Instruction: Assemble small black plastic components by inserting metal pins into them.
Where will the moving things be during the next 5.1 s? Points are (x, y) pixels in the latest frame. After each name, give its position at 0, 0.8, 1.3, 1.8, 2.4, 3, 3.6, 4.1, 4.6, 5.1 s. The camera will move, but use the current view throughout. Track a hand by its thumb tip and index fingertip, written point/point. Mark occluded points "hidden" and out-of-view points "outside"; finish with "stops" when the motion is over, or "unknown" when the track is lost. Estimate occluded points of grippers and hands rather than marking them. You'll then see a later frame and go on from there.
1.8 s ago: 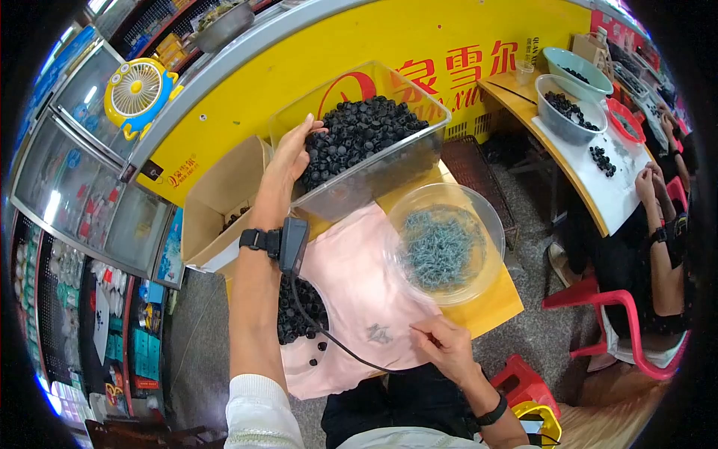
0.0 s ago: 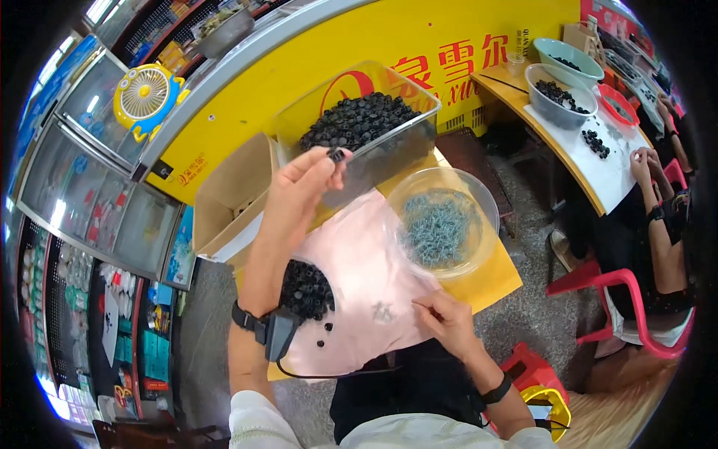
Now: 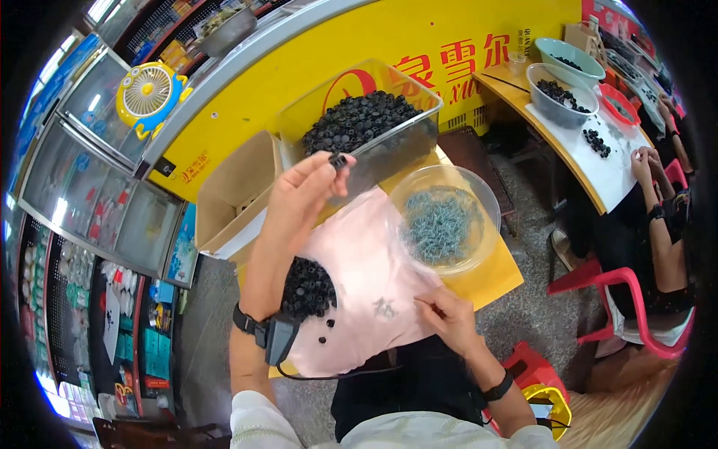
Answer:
assembled black plastic component: (338, 161) (344, 300) (355, 309) (355, 309) (374, 285) hidden hidden hidden hidden hidden
left hand: (327, 166)/(345, 162) (333, 307)/(353, 283) (347, 317)/(359, 303) (347, 317)/(365, 302) (334, 299)/(343, 292) (282, 330)/(279, 321) (319, 321)/(320, 310) (320, 312)/(316, 304) (365, 340)/(360, 331) (314, 333)/(309, 323)
right hand: (420, 307)/(421, 300) (351, 315)/(338, 291) (362, 317)/(359, 307) (364, 316)/(366, 309) (381, 292)/(382, 282) (408, 272)/(404, 265) (427, 275)/(425, 270) (419, 278)/(418, 272) (421, 275)/(421, 270) (427, 275)/(425, 270)

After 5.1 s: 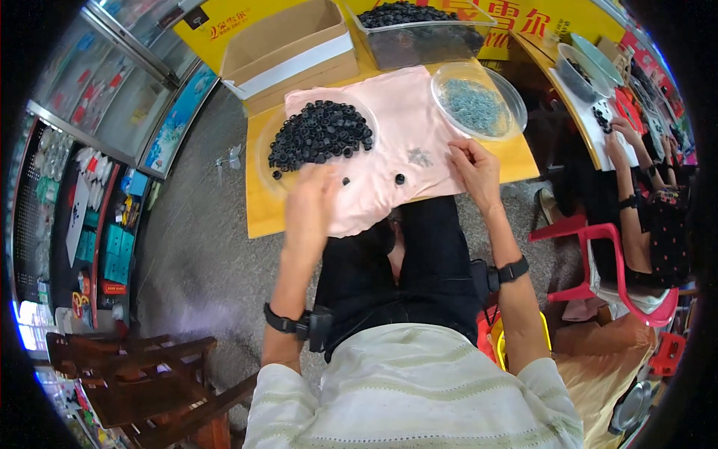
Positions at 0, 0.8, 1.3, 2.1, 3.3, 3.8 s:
left hand: (334, 181)/(331, 169) (335, 189)/(330, 165) (328, 179)/(327, 169) (333, 171)/(329, 161) (409, 167)/(407, 160) (408, 167)/(408, 161)
right hand: (453, 151)/(452, 147) (456, 160)/(454, 154) (455, 161)/(454, 154) (453, 160)/(450, 155) (448, 187)/(450, 177) (448, 185)/(450, 175)

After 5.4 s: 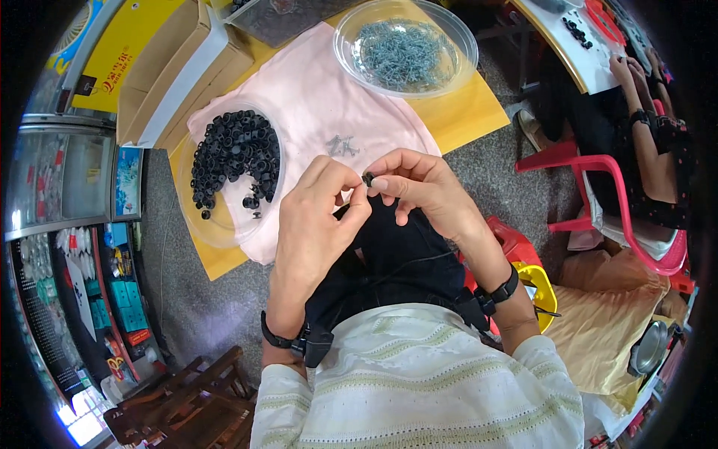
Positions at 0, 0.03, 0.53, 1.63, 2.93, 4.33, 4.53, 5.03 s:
round black plastic cap: (324, 184) (324, 184) (324, 184) (346, 206) (357, 205) (354, 204) (358, 204) (366, 196)
small black plastic insert: (368, 178) (370, 178) (369, 206) (380, 194) (380, 194) (363, 201) (365, 201) (373, 193)
left hand: (356, 189)/(351, 187) (358, 190)/(353, 187) (355, 219)/(351, 211) (353, 220)/(340, 182) (352, 221)/(343, 196) (348, 215)/(344, 193) (352, 215)/(348, 193) (360, 208)/(358, 192)
right hand: (379, 184)/(370, 175) (379, 185)/(370, 176) (378, 208)/(371, 201) (391, 202)/(381, 187) (396, 200)/(381, 184) (380, 217)/(375, 195) (385, 215)/(380, 196) (385, 204)/(387, 184)

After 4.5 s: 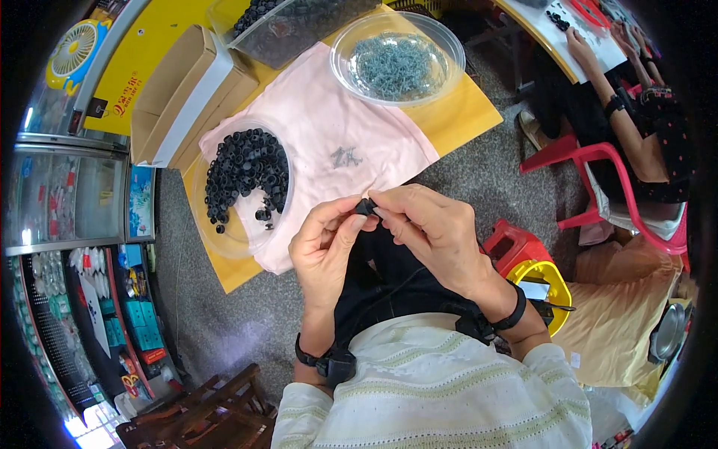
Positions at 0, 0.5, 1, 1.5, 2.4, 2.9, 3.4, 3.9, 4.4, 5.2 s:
round black plastic cap: (362, 208) (370, 200) (374, 196) (379, 190) (369, 195) (374, 191) (377, 183) (371, 182) (368, 184) hidden
small black plastic insert: (369, 204) (376, 197) (379, 192) (382, 188) (373, 189) (378, 189) (379, 181) (375, 180) (370, 181) hidden
left hand: (358, 219)/(353, 199) (365, 211)/(363, 197) (372, 209)/(367, 197) (377, 203)/(372, 195) (368, 210)/(360, 197) (371, 207)/(363, 194) (374, 196)/(366, 188) (343, 192)/(354, 193) (352, 197)/(353, 187) (251, 207)/(248, 204)
right hand: (388, 216)/(382, 197) (388, 206)/(388, 187) (389, 211)/(389, 185) (389, 207)/(391, 187) (392, 203)/(387, 181) (392, 208)/(389, 184) (385, 197)/(386, 176) (380, 194)/(380, 172) (379, 199)/(374, 171) outside

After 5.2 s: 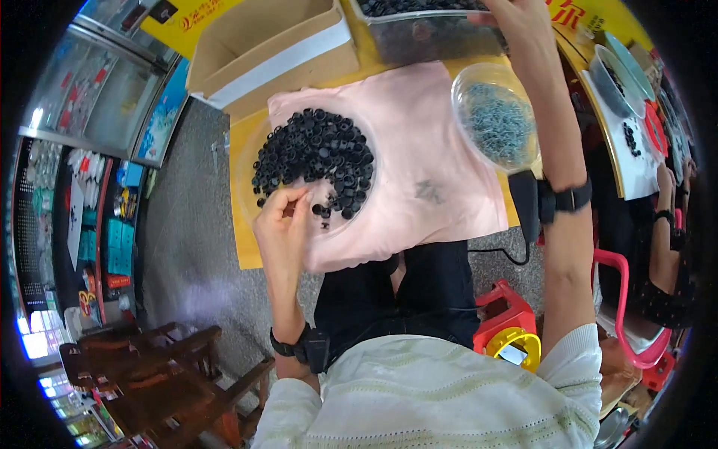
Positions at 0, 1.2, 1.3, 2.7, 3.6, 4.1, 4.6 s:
small black plastic insert: hidden hidden hidden (392, 246) (459, 218) (455, 215) (449, 226)
left hand: (307, 198)/(303, 192) (326, 186)/(323, 174) (326, 186)/(323, 174) (387, 249)/(384, 245) (431, 206)/(433, 199) (410, 200)/(411, 194) (435, 236)/(437, 226)
right hand: outside (446, 251)/(441, 237) (445, 252)/(440, 238) (407, 261)/(410, 235) (464, 227)/(470, 225) (461, 226)/(454, 214) (461, 234)/(446, 220)

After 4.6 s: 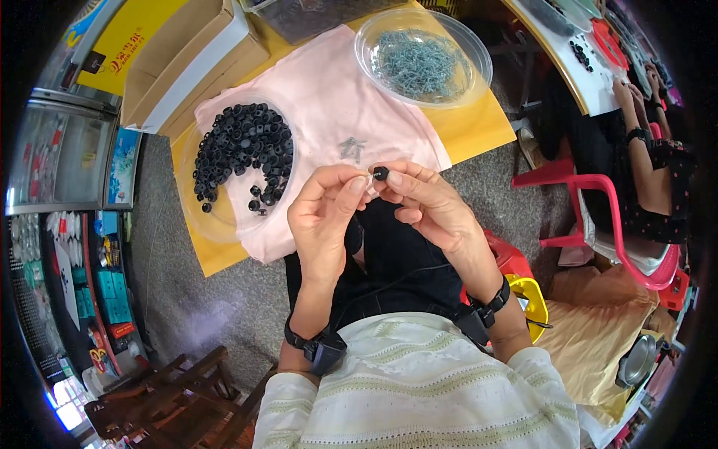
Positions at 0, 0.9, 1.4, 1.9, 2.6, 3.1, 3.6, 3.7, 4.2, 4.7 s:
small black plastic insert: (380, 173) (377, 185) (372, 189) (370, 183) (362, 203) (387, 205) (392, 182) (390, 181) (386, 177) (381, 185)
round black plastic cap: (254, 205) (254, 205) (254, 205) (254, 205) (271, 202) (360, 210) (359, 195) (359, 194) (360, 192) (353, 193)
thin metal pin: (370, 177) (371, 186) (364, 192) hidden hidden (377, 211) (382, 186) (380, 185) (377, 182) (373, 195)
left hand: (360, 184)/(361, 174) (366, 195)/(363, 185) (356, 200)/(356, 192) (252, 213)/(242, 200) (273, 214)/(266, 195) (362, 227)/(344, 197) (359, 213)/(351, 187) (354, 210)/(347, 185) (356, 205)/(348, 184) (344, 202)/(343, 179)
right hand: (395, 177)/(376, 167) (388, 192)/(378, 178) (382, 191)/(368, 184) (375, 192)/(369, 177) (369, 215)/(362, 195) (399, 215)/(385, 194) (409, 187)/(390, 174) (408, 186)/(386, 174) (406, 177)/(384, 168) (394, 193)/(379, 177)

